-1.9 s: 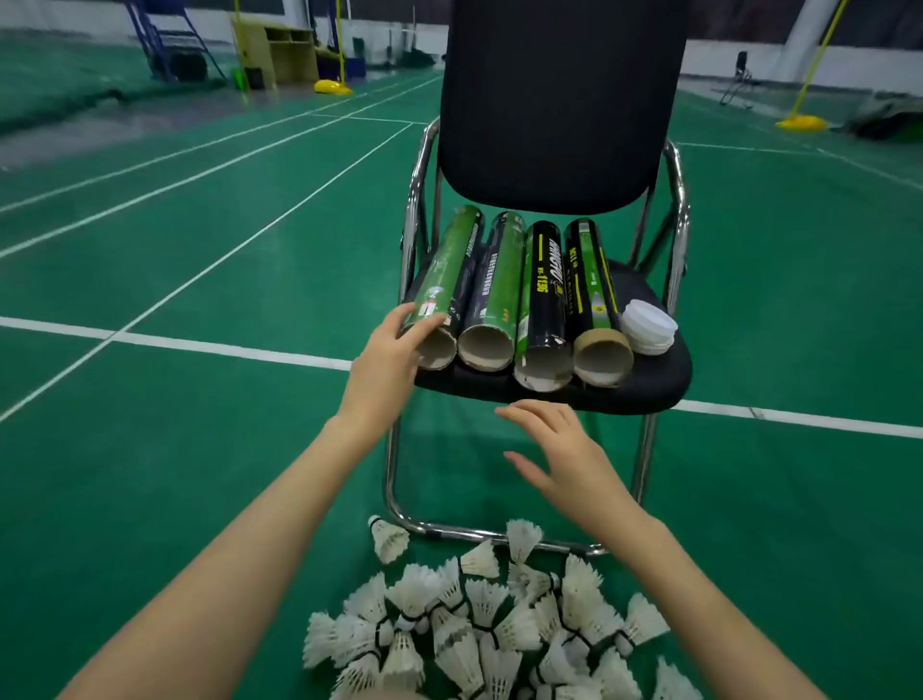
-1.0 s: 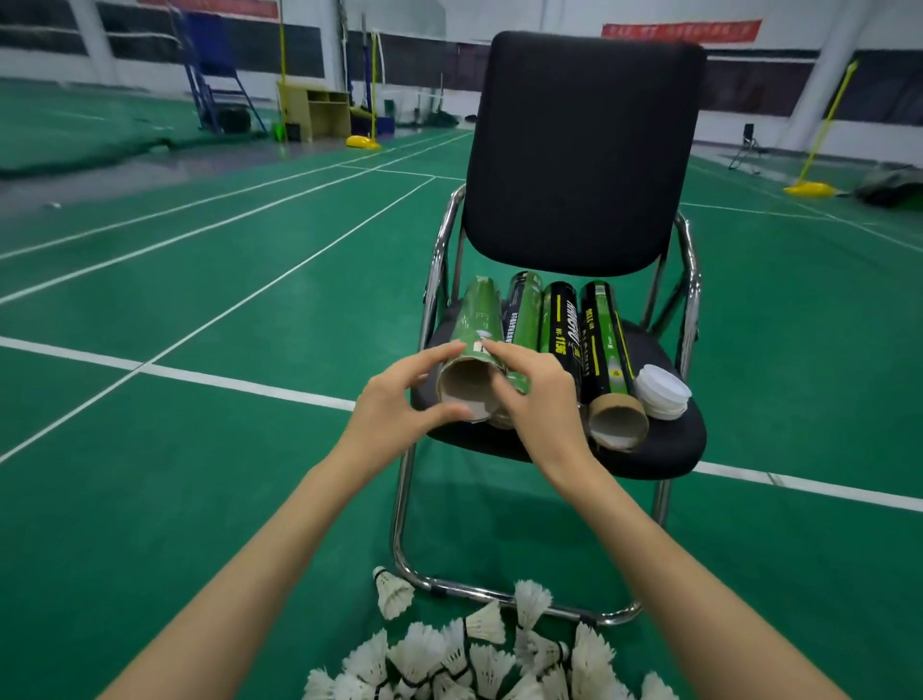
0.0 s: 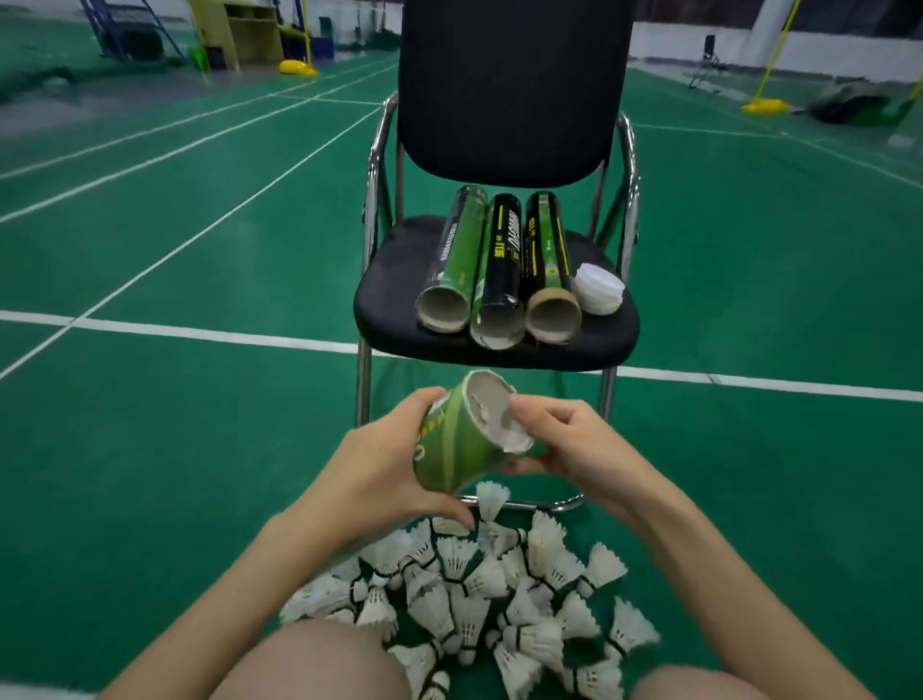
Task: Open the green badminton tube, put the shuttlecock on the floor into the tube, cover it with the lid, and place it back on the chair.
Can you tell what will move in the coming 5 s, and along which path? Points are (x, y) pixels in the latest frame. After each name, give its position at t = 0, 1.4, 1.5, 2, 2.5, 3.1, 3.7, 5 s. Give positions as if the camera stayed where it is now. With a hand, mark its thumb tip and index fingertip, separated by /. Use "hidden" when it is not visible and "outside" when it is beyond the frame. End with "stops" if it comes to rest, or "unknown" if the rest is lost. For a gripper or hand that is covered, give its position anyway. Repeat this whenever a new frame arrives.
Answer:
green badminton tube: (397, 498) (322, 590) (322, 591) (325, 594) (346, 584) (352, 586) (334, 600) (331, 606)
white feather shuttlecock: (486, 580) (478, 575) (477, 581) (482, 548) (465, 532) hidden hidden hidden
left hand: (483, 531)/(464, 394) (414, 607)/(403, 537) (415, 607)/(403, 538) (419, 612)/(408, 541) (439, 599)/(425, 524) (442, 605)/(430, 533) (425, 618)/(413, 545) (432, 620)/(418, 547)
right hand: (507, 401)/(475, 412) (485, 581)/(491, 569) (484, 580)/(487, 573) (500, 544)/(499, 544) (466, 550)/(464, 545) (460, 568)/(457, 548) (500, 566)/(489, 546) (451, 565)/(445, 562)

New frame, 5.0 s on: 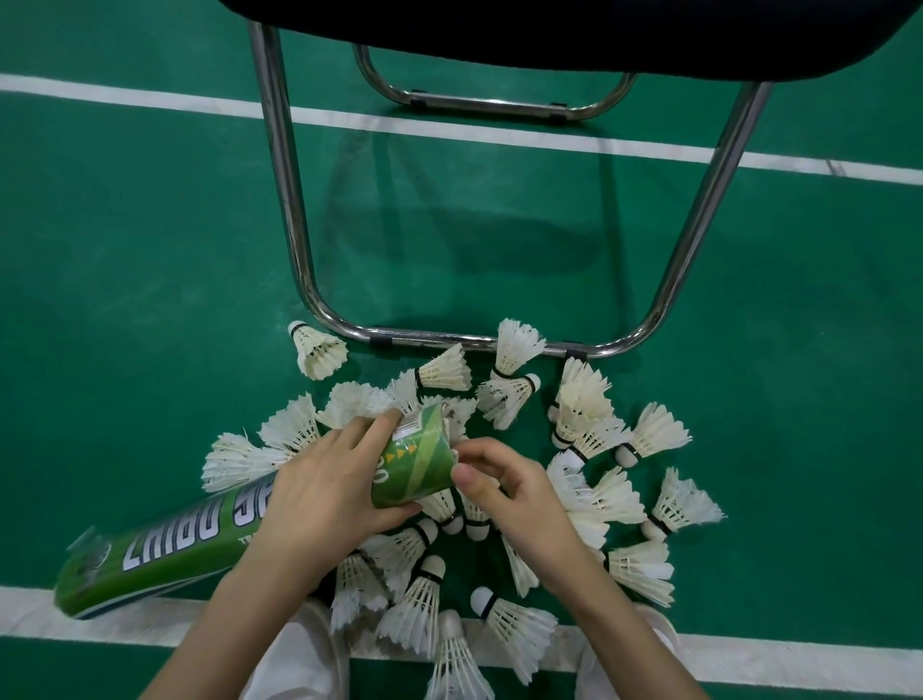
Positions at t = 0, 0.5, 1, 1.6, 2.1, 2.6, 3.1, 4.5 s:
green badminton tube: (257, 517) (261, 510) (251, 520) (254, 521) (271, 517) (276, 516) stops
white feather shuttlecock: (476, 512) (476, 512) (472, 498) (465, 436) hidden hidden hidden hidden
white feather shuttlecock: (567, 483) (567, 483) (567, 483) (567, 483) (567, 483) (552, 480) (534, 445) hidden
white feather shuttlecock: (586, 528) (586, 528) (586, 528) (586, 528) (586, 528) (586, 528) (586, 528) (558, 524)
left hand: (420, 523)/(396, 422) (415, 521)/(395, 422) (416, 500)/(388, 407) (422, 505)/(394, 409) (428, 526)/(410, 429) (428, 539)/(411, 438) (427, 542)/(413, 439) (433, 545)/(418, 440)
right hand: (447, 467)/(438, 459) (469, 436)/(454, 432) (476, 504)/(483, 494) (474, 447)/(464, 439) (414, 511)/(416, 482) (555, 470)/(565, 463) (548, 442)/(551, 463) (586, 502)/(588, 514)

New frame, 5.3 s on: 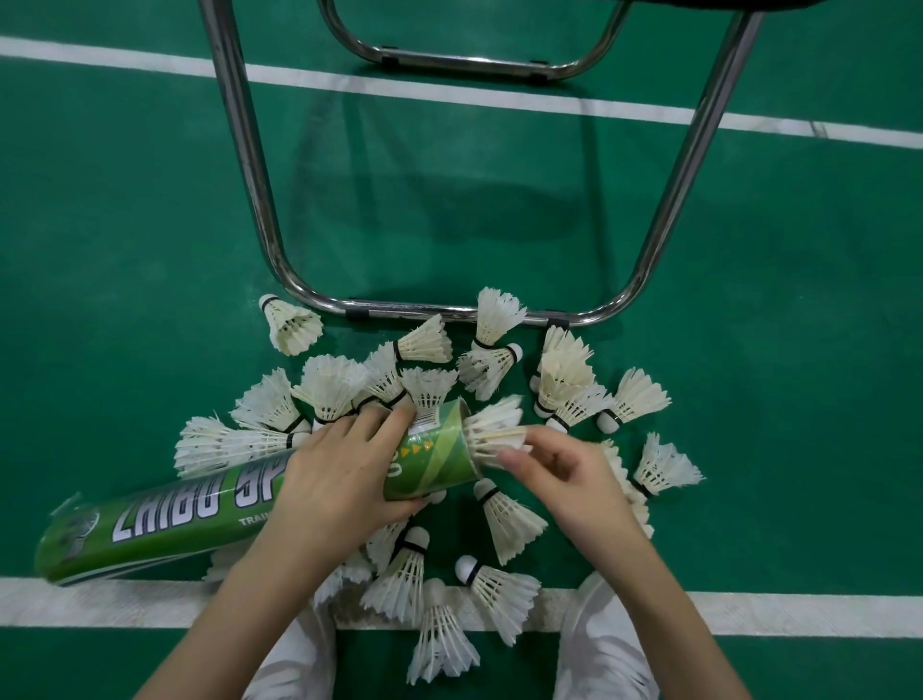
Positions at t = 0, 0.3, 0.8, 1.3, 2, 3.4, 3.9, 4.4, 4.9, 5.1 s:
white feather shuttlecock: (493, 430) (475, 433) hidden hidden hidden hidden hidden hidden hidden hidden
white feather shuttlecock: (509, 521) (509, 521) (509, 521) (506, 522) (517, 430) hidden hidden hidden hidden hidden
white feather shuttlecock: (611, 462) (611, 462) (611, 462) (611, 462) (611, 462) (611, 462) (590, 460) (561, 462) (491, 438) (472, 438)
left hand: (431, 506)/(405, 420) (429, 516)/(407, 422) (418, 526)/(405, 423) (413, 508)/(392, 410) (416, 513)/(399, 409) (423, 527)/(416, 422) (420, 537)/(412, 435) stops
right hand: (497, 453)/(483, 442) (447, 489)/(439, 462) (447, 453)/(435, 452) (531, 528)/(518, 520) (543, 445)/(514, 432) (448, 464)/(438, 432) (605, 461)/(603, 438) (564, 460)/(565, 430) (490, 460)/(502, 442) (471, 460)/(466, 453)

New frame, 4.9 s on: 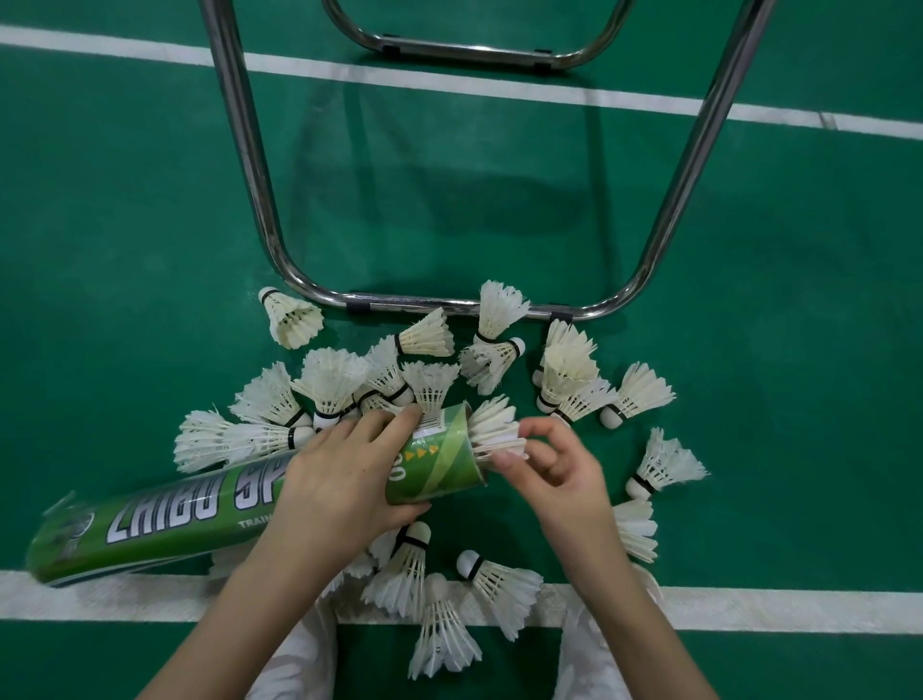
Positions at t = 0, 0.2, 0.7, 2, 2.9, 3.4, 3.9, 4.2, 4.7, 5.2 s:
green badminton tube: (254, 498) (252, 498) (253, 500) (188, 518) (241, 498) (237, 501) (243, 498) (247, 496) (254, 495) (266, 484)
white feather shuttlecock: (493, 432) (475, 431) (475, 426) hidden hidden hidden hidden hidden hidden hidden
white feather shuttlecock: hidden hidden hidden (419, 463) (504, 417) (466, 428) (463, 438) hidden hidden hidden
left hand: (423, 530)/(411, 424) (422, 531)/(410, 425) (426, 528)/(412, 421) (361, 500)/(342, 405) (412, 498)/(392, 398) (412, 500)/(395, 404) (417, 508)/(406, 406) (416, 518)/(403, 411) (421, 512)/(407, 411) (424, 513)/(414, 408)
right hand: (491, 454)/(504, 436) (472, 454)/(467, 447) (451, 475)/(449, 455) (425, 455)/(406, 418) (521, 415)/(528, 414) (476, 444)/(468, 437) (444, 474)/(443, 455) (443, 472)/(427, 463) (453, 474)/(450, 460) (466, 475)/(460, 459)

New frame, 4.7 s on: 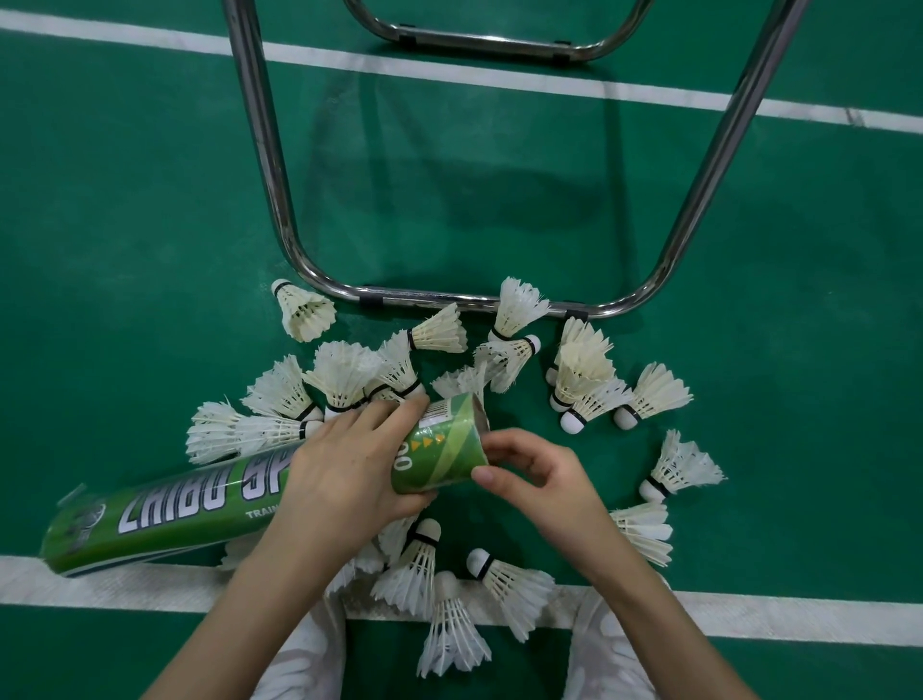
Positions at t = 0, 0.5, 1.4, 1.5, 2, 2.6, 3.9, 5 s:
green badminton tube: (265, 488) (278, 478) (231, 495) (233, 493) (237, 493) (259, 489) (100, 504) hidden
white feather shuttlecock: (461, 382) (461, 382) (461, 382) (467, 396) (504, 396) (479, 407) hidden hidden
left hand: (432, 509)/(419, 407) (435, 511)/(427, 404) (396, 489)/(376, 393) (397, 487)/(376, 391) (399, 499)/(379, 394) (425, 505)/(410, 397) (511, 508)/(458, 148) unknown
right hand: (466, 472)/(463, 458) (480, 474)/(474, 458) (490, 399)/(475, 371) (467, 389)/(450, 349) (507, 401)/(505, 393) (458, 442)/(446, 435) (838, 118)/(777, 132) outside

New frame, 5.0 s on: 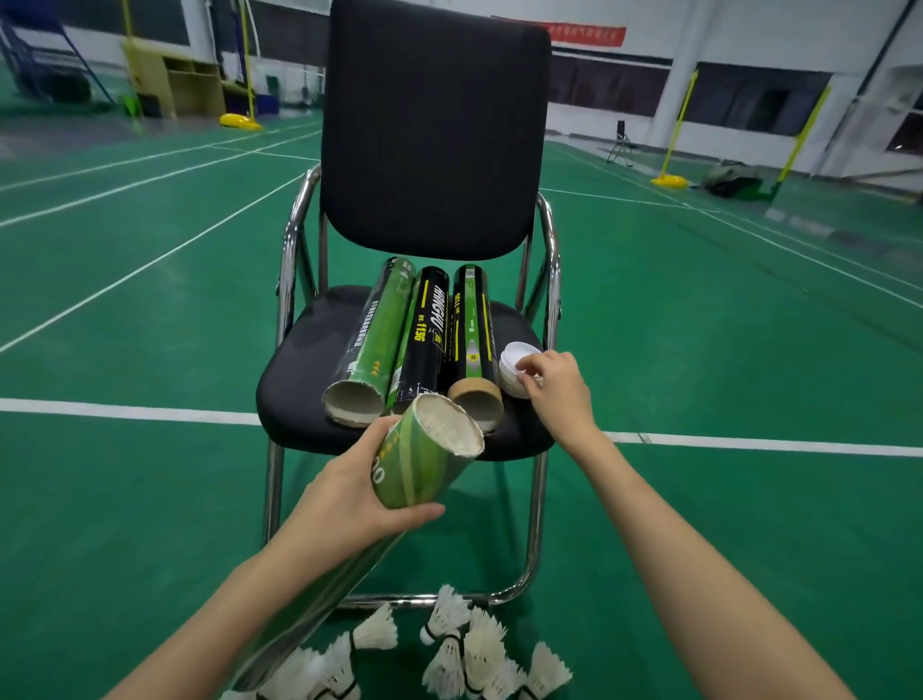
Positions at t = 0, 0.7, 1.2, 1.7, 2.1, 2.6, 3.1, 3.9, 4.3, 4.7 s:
green badminton tube: (361, 534) (338, 548) (342, 567) (345, 577) (352, 585) (345, 587) (328, 602) (214, 469) (296, 196) (248, 312)
white plastic tube lid: (521, 361) (457, 360) (436, 415) (444, 425) (454, 441) (445, 447) (433, 451) (400, 262) (360, 142) (229, 313)
left hand: (447, 517)/(419, 424) (444, 511)/(410, 419) (449, 529)/(417, 439) (454, 521)/(419, 437) (459, 538)/(424, 455) (452, 542)/(417, 456) (438, 553)/(409, 459) (404, 508)/(372, 277) (376, 348)/(350, 78) (178, 358)/(224, 232)
right hand: (523, 371)/(520, 369) (469, 381)/(473, 378) (439, 443)/(452, 446) (440, 474)/(430, 418) (423, 502)/(427, 425) (419, 492)/(419, 407) (409, 498)/(401, 414) (374, 427)/(397, 236) (306, 307)/(388, 36) (249, 389)/(269, 248)

